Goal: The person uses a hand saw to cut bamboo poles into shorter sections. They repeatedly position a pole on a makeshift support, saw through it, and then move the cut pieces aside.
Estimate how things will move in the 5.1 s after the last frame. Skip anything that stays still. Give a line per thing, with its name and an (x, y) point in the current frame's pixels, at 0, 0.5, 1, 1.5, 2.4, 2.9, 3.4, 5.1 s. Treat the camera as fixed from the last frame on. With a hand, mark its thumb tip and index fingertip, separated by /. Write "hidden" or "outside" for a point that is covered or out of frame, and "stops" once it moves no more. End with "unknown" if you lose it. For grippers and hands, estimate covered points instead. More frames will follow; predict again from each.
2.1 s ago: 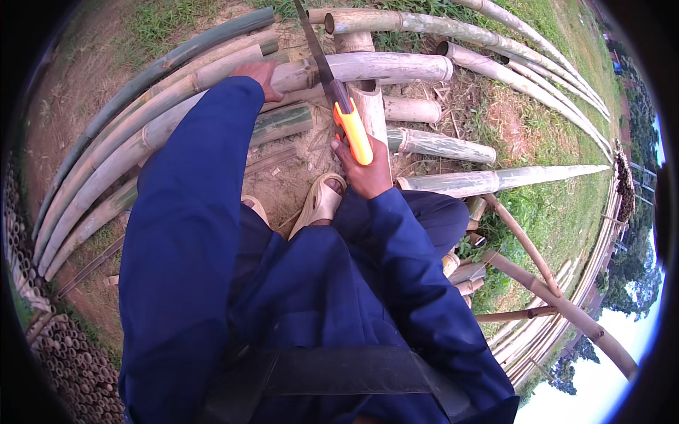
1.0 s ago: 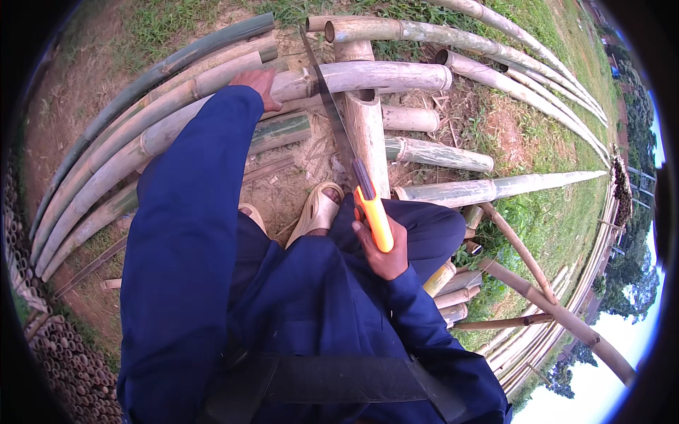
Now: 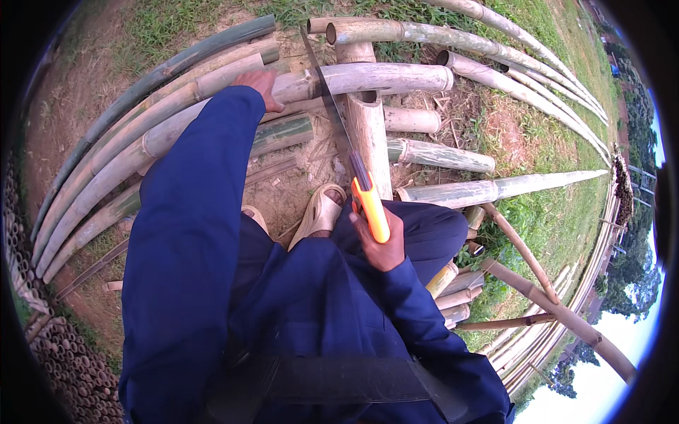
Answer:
hand saw with orange handle: (353, 152) (351, 148) (329, 90) (333, 94) (352, 141) (351, 140) (351, 158) (340, 122)
right hand: (352, 216)/(357, 201) (348, 206)/(353, 198) (327, 145)/(336, 148) (331, 150)/(339, 151) (358, 203)/(360, 193) (355, 203)/(357, 193) (354, 220)/(358, 207) (339, 177)/(343, 178)

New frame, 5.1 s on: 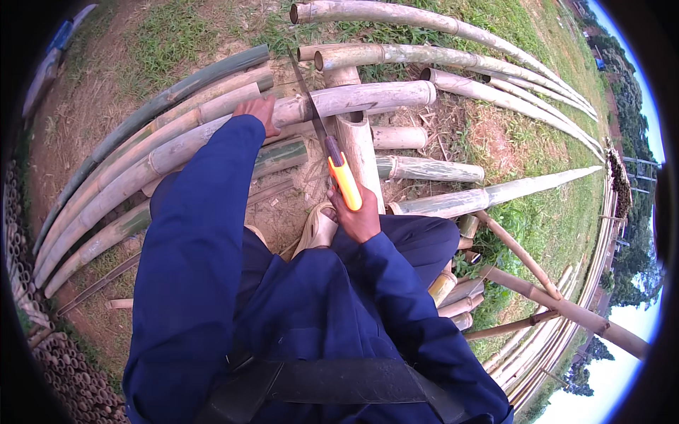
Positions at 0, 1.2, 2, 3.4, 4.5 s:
hand saw with orange handle: (328, 138) (323, 127) (351, 190) (330, 149) (329, 145)
right hand: (330, 188)/(335, 189) (332, 193)/(335, 190) (360, 260)/(365, 246) (336, 218)/(339, 208) (334, 212)/(338, 202)

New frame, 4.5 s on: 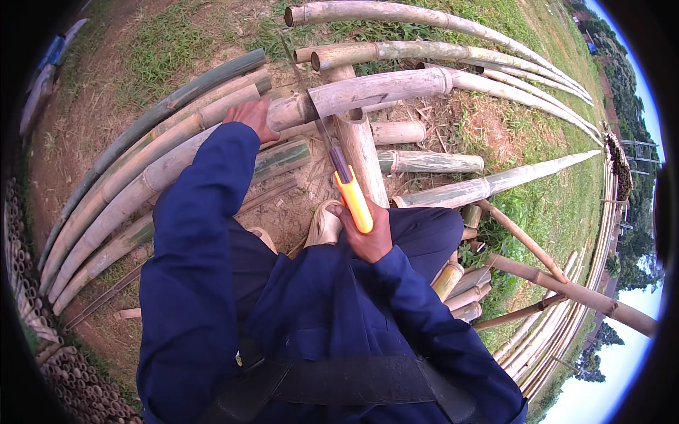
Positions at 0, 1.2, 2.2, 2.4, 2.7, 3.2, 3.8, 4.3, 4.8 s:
hand saw with orange handle: (331, 146) (357, 196) (336, 149) (355, 199) (331, 137) (333, 146) (348, 172) (357, 190) (343, 167)
right hand: (340, 211)/(343, 202) (361, 259)/(365, 241) (343, 213)/(348, 204) (363, 258)/(366, 244) (340, 204)/(343, 195) (340, 203)/(343, 193) (361, 232)/(364, 223) (375, 254)/(377, 242) (353, 227)/(356, 219)

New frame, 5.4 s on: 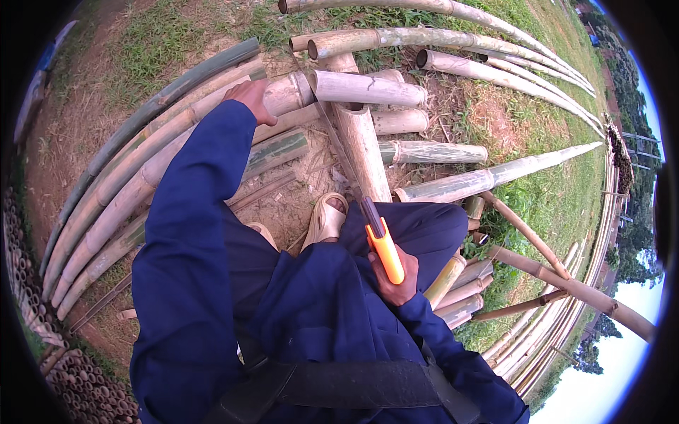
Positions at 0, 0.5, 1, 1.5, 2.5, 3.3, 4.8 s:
hand saw with orange handle: (359, 191) (357, 193) (490, 170) (470, 133) (424, 140) (424, 140) (437, 140)
long pale bamboo pole: (149, 176) (148, 174) (147, 189) (157, 186) (226, 148) stops
short pale bamboo section: (370, 90) (370, 90) (370, 90) (370, 90) (453, 75) (458, 311) (480, 275)
left hand: (272, 122)/(264, 83) (266, 119)/(258, 83) (265, 134)/(259, 98) (274, 134)/(263, 80) (155, 150)/(132, 140) (159, 125)/(149, 124) (160, 195)/(143, 188)
right hand: (367, 246)/(370, 233) (376, 258)/(379, 249) (469, 244)/(469, 244) (450, 152)/(459, 151) (459, 68)/(486, 64) (491, 290)/(494, 299) (392, 166)/(401, 157)

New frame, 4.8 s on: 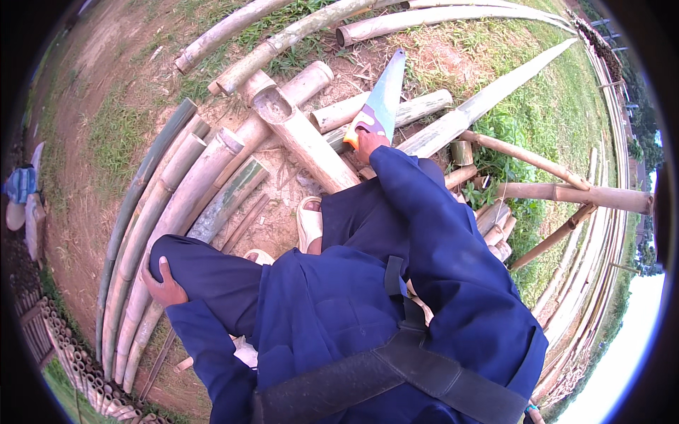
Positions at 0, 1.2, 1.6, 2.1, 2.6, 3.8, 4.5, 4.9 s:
long pale bamboo pole: (167, 228) (167, 228) (167, 228) (140, 289) (128, 263) (136, 265) (116, 211) (106, 197)
left hand: (159, 258)/(147, 258) (163, 248)/(152, 243) (167, 250)/(156, 247) (159, 278)/(166, 282) (121, 302)/(142, 284) (111, 286)/(122, 275) (150, 280)/(152, 272) (219, 268)/(200, 246)
right hand: (354, 150)/(361, 137) (373, 143)/(378, 127) (267, 138)/(273, 112) (232, 119)/(241, 124) (202, 98)/(200, 83) (279, 170)/(272, 116) (196, 82)/(204, 85) (280, 151)/(282, 142)

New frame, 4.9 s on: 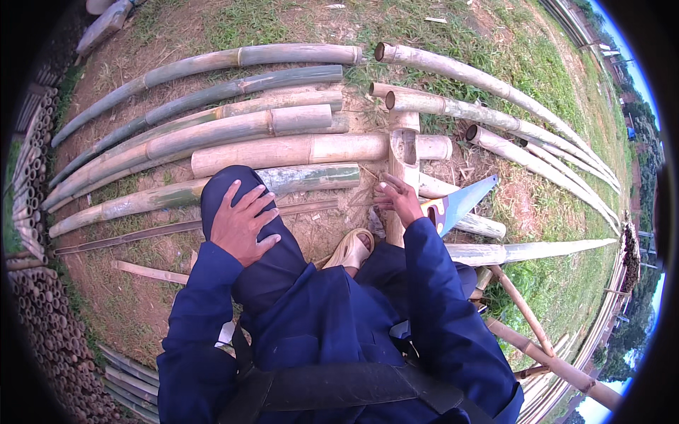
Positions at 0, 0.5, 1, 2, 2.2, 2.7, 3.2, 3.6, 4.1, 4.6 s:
left hand: (276, 231)/(276, 199) (286, 153)/(280, 136) (399, 95)/(402, 75) (404, 120)/(410, 95) (406, 114)/(416, 91) (358, 102)/(371, 84) (314, 125)/(322, 107) (315, 121)/(325, 102) (297, 171)/(315, 149) (320, 231)/(334, 211)
right hand: (386, 183)/(385, 175) (422, 234)/(431, 216) (458, 271)/(474, 263) (460, 280)/(474, 277) (447, 307)/(452, 304) (327, 288)/(323, 286) (327, 288)/(322, 289) (344, 293)/(339, 292) (370, 287)/(364, 281) (382, 287)/(374, 277)

